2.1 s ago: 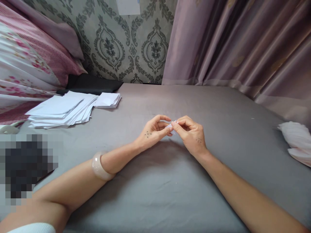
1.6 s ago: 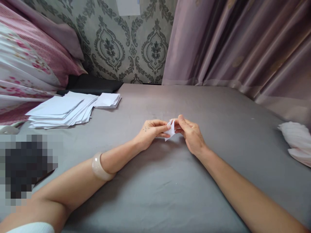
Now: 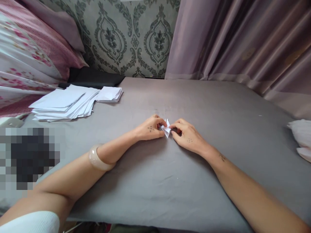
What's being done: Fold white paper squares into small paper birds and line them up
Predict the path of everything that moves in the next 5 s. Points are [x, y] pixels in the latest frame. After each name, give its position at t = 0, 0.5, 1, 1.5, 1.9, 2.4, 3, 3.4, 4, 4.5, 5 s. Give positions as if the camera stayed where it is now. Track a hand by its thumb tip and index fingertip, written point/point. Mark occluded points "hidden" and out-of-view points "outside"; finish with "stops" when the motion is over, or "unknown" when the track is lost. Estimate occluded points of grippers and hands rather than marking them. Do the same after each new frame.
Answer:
left hand: [162, 132]/[168, 129] [165, 125]/[163, 130] [165, 125]/[162, 128] [164, 126]/[162, 129] [163, 126]/[161, 126] [162, 131]/[164, 134] [173, 135]/[168, 129] [160, 129]/[166, 128] [166, 131]/[168, 130] [168, 132]/[168, 130] [169, 118]/[170, 118]
right hand: [173, 133]/[168, 129] [172, 126]/[170, 131] [170, 126]/[171, 129] [170, 126]/[171, 129] [170, 126]/[172, 129] [174, 130]/[166, 129] [179, 127]/[172, 127] [175, 128]/[168, 125] [174, 127]/[168, 126] [173, 127]/[171, 130] [171, 121]/[176, 119]

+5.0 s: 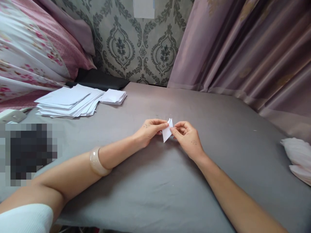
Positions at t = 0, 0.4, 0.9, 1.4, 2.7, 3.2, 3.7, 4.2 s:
left hand: [169, 125]/[169, 125] [163, 133]/[166, 129] [162, 136]/[164, 135] [164, 133]/[161, 135] [163, 133]/[165, 136] [158, 141]/[161, 143] [159, 133]/[162, 136] [161, 134]/[163, 130]
right hand: [170, 128]/[176, 127] [170, 135]/[168, 135] [171, 137]/[169, 138] [171, 134]/[172, 137] [171, 134]/[167, 133] [174, 139]/[168, 139] [177, 138]/[172, 133] [174, 138]/[167, 136]

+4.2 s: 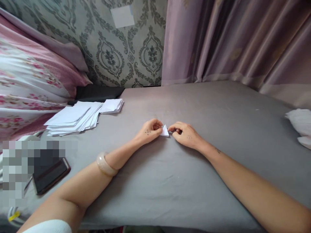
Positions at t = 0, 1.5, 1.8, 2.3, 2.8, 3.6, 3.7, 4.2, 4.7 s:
left hand: [161, 131]/[163, 128] [165, 133]/[167, 127] [167, 132]/[166, 132] [168, 131]/[162, 134] [168, 130]/[165, 133] [168, 129]/[167, 132] stops
right hand: [174, 133]/[167, 132] [174, 135]/[166, 137] [176, 132]/[171, 129] [175, 129]/[170, 128] [173, 129]/[170, 128] [166, 124]/[170, 130] [167, 124]/[170, 130] [167, 125]/[170, 130] [168, 128]/[170, 130]

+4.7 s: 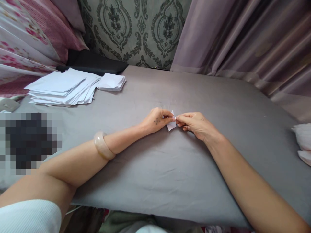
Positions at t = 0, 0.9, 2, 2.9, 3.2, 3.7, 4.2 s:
small white folded paper bird: [172, 122] [173, 123] [168, 115] [171, 118] [170, 121] stops
left hand: [174, 120]/[175, 121] [177, 119]/[176, 122] [164, 115]/[162, 117] [169, 119]/[168, 112] [168, 119]/[170, 118] stops
right hand: [175, 119]/[176, 121] [180, 121]/[179, 123] [182, 117]/[177, 116] [175, 117]/[172, 119] [175, 119]/[173, 117] stops

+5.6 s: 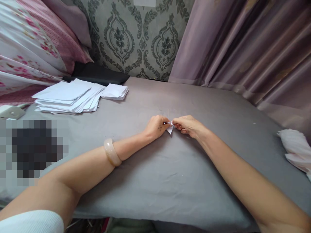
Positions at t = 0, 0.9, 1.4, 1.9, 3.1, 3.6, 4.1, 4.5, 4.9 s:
small white folded paper bird: [171, 127] [172, 124] [172, 125] [172, 126] [174, 123] [171, 122] [169, 122] [173, 121] [174, 120]
left hand: [170, 125]/[171, 126] [171, 125]/[172, 127] [172, 124]/[173, 127] [171, 125]/[171, 126] [173, 122]/[174, 124] [171, 119]/[171, 122] [160, 123]/[167, 117] [162, 119]/[166, 120] [164, 121]/[167, 123]
right hand: [173, 124]/[176, 125] [173, 125]/[178, 125] [174, 125]/[178, 126] [173, 124]/[176, 126] [174, 123]/[177, 124] [173, 119]/[171, 120] [176, 123]/[177, 126] [178, 123]/[179, 123] [185, 119]/[183, 114]

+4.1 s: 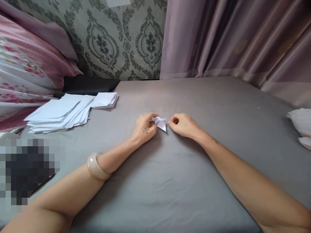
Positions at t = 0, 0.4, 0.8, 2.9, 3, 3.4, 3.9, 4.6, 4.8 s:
small white folded paper bird: [160, 124] [165, 121] [165, 120] [211, 91] [212, 91] [214, 93] stops
left hand: [152, 125]/[159, 117] [154, 121]/[159, 121] [156, 122]/[160, 123] [152, 121]/[158, 122] [152, 121]/[158, 122] [150, 116]/[151, 112] [146, 116]/[139, 114] [149, 116]/[149, 113] [149, 116]/[148, 113]
right hand: [169, 123]/[171, 125] [172, 122]/[173, 122] [177, 117]/[174, 112] [210, 91]/[215, 90] unknown

